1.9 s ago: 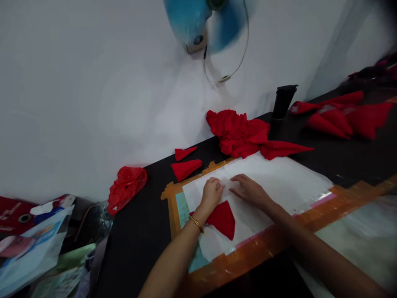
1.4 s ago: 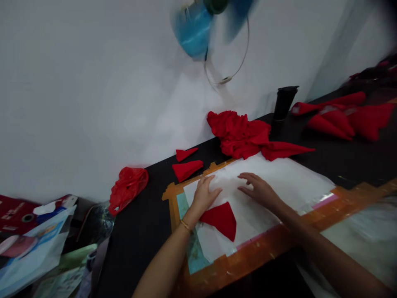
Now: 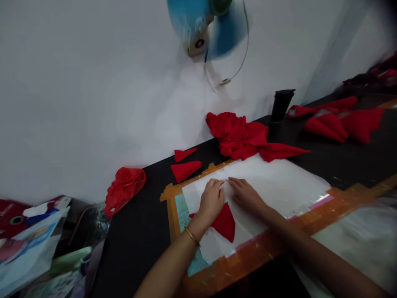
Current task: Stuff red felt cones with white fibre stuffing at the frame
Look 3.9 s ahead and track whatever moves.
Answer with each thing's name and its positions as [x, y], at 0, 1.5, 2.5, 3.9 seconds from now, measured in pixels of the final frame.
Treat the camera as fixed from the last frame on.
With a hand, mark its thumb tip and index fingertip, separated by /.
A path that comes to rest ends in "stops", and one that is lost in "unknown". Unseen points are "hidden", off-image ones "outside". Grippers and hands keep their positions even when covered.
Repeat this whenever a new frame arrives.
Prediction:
red felt cone: [224, 222] [213, 211] [184, 216] [187, 218]
left hand: [221, 191]/[226, 184] [225, 220]/[229, 217] [180, 204]/[183, 203] [183, 208]/[188, 207]
right hand: [238, 195]/[227, 182] [231, 224]/[224, 223] [212, 233]/[215, 214] [210, 237]/[195, 229]

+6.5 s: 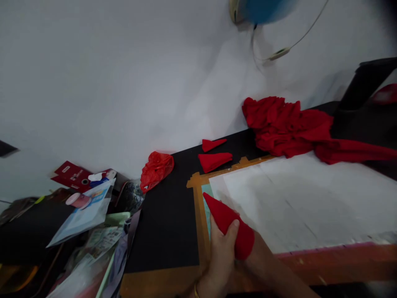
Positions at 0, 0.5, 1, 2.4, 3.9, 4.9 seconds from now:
red felt cone: [231, 226] [229, 227] [208, 211] [223, 208] [228, 211] [223, 215]
wad of white fibre stuffing: hidden hidden [220, 216] [220, 217] [235, 228] hidden
left hand: [236, 218]/[219, 204] [229, 216]/[224, 207] [195, 197]/[204, 196] [224, 218]/[215, 203] [211, 206]/[209, 200] [214, 202]/[217, 202]
right hand: [228, 229]/[220, 218] [232, 234]/[222, 217] [248, 235]/[234, 222] [233, 218]/[229, 212] [241, 217]/[232, 208] [235, 234]/[223, 232]

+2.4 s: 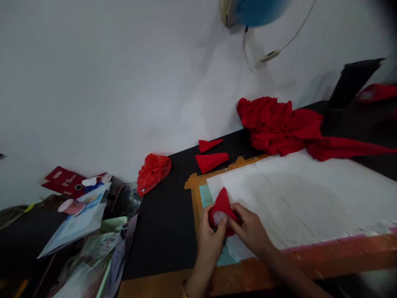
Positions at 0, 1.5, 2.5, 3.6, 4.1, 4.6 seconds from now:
red felt cone: [222, 209] [227, 212] [222, 216] [215, 215] [225, 208] [221, 210]
wad of white fibre stuffing: [219, 219] [234, 229] hidden [221, 221] [227, 217] [226, 218]
left hand: [223, 219]/[214, 204] [210, 208]/[208, 202] [212, 204]/[216, 203] unknown
right hand: [232, 219]/[228, 213] [240, 217]/[231, 209] [234, 235]/[223, 233] [228, 213]/[221, 204] [235, 207]/[230, 204] [235, 213]/[229, 208]

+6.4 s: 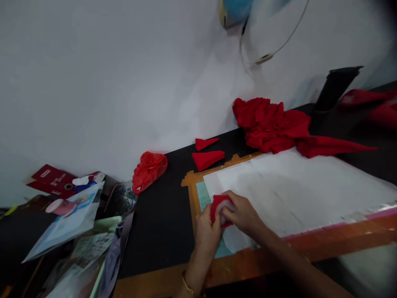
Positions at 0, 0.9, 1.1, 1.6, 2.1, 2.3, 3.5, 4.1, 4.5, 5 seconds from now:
red felt cone: [220, 208] [219, 211] [218, 212] [220, 209] [205, 209] [208, 208] [224, 212] [230, 218] [227, 217] [228, 221]
wad of white fibre stuffing: [224, 210] [226, 227] [227, 227] [227, 225] [213, 213] hidden hidden hidden hidden hidden
left hand: [216, 210]/[220, 210] [215, 222]/[218, 210] [216, 223]/[221, 214] [215, 226]/[209, 207] [198, 193]/[207, 194] [201, 195]/[208, 195] [220, 206]/[224, 204] [238, 218]/[234, 213] [218, 199]/[219, 199] [224, 200]/[225, 201]
right hand: [225, 209]/[220, 201] [230, 218]/[221, 205] [229, 219]/[219, 211] [238, 217]/[225, 205] [231, 217]/[222, 207] [227, 221]/[214, 213] [236, 215]/[234, 219] [245, 218]/[236, 210] [242, 220]/[232, 206] [234, 215]/[225, 207]

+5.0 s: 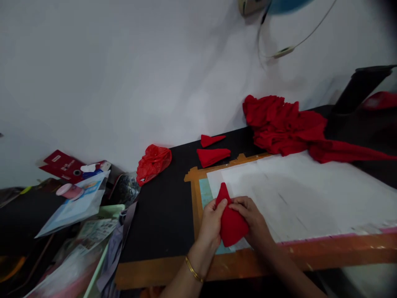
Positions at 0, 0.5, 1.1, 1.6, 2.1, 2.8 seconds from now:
red felt cone: [230, 219] [226, 213] [233, 210] [233, 216] [219, 204] [210, 203]
left hand: [228, 198]/[228, 199] [217, 193]/[217, 194] [228, 202]/[224, 196] [227, 205]/[223, 201] [220, 203]/[215, 196] [208, 192]/[215, 191]
right hand: [236, 213]/[228, 206] [243, 215]/[241, 211] [240, 216]/[234, 206] [242, 217]/[238, 215] [236, 215]/[232, 207] [245, 208]/[234, 201]

